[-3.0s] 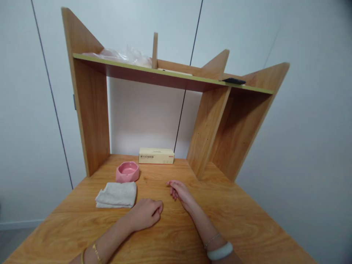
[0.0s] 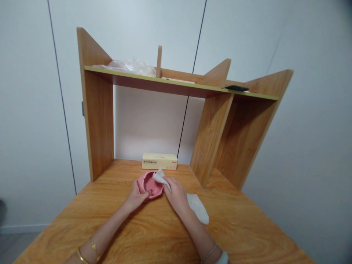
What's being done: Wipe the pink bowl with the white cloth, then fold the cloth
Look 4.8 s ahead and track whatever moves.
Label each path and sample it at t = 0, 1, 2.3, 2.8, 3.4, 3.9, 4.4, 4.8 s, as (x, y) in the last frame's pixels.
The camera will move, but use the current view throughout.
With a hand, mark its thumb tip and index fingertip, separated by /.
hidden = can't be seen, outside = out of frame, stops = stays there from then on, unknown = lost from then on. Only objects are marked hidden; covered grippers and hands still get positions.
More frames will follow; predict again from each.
pink bowl: (151, 185) (158, 186) (161, 182) (159, 189) (159, 188) (160, 193) (157, 187) (159, 191)
white cloth: (193, 204) (191, 209) (188, 201) (192, 201) (191, 196) (191, 196) (186, 199) (190, 199)
left hand: (151, 190)/(144, 181) (162, 200)/(154, 181) (162, 197)/(154, 178) (160, 199)/(154, 189) (161, 199)/(154, 184) (160, 197)/(156, 184) (158, 196)/(152, 179) (159, 199)/(153, 180)
right hand: (166, 185)/(162, 179) (166, 189)/(175, 176) (171, 185)/(173, 174) (171, 186)/(178, 171) (169, 187)/(176, 171) (168, 189)/(174, 170) (167, 190)/(172, 177) (168, 188)/(177, 174)

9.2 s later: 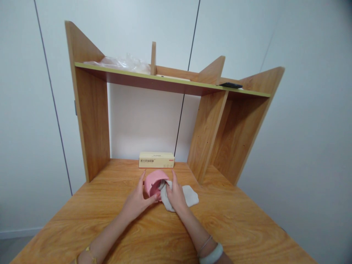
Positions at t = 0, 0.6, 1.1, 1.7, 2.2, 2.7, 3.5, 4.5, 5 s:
pink bowl: (156, 183) (156, 193) (155, 183) (155, 192) (153, 191) (152, 187) (150, 181) (182, 180) (182, 180)
white cloth: (186, 196) (188, 197) (183, 200) (187, 196) (184, 194) (164, 209) (152, 237) (152, 237) (156, 236)
left hand: (157, 194)/(146, 174) (155, 198)/(152, 181) (156, 194)/(148, 176) (152, 196)/(151, 178) (151, 194)/(149, 181) unknown
right hand: (168, 186)/(172, 170) (166, 187)/(169, 169) (164, 186)/(170, 172) (164, 184)/(167, 168) (161, 187)/(161, 181) (152, 202)/(156, 194) (157, 177)/(157, 174) (186, 180)/(188, 181) (187, 212)/(189, 209)

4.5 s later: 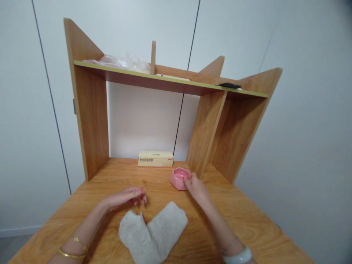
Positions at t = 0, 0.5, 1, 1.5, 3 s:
white cloth: (152, 235) (156, 233) (168, 221) (176, 221) (164, 212)
left hand: (145, 191)/(145, 204) (135, 225)/(143, 213) (144, 205)/(149, 196) (166, 227)/(175, 225) (140, 186)/(142, 189)
right hand: (185, 179)/(187, 180) (185, 210)/(187, 207) (198, 211)/(204, 212) (197, 207)/(203, 206) (175, 210)/(179, 198)

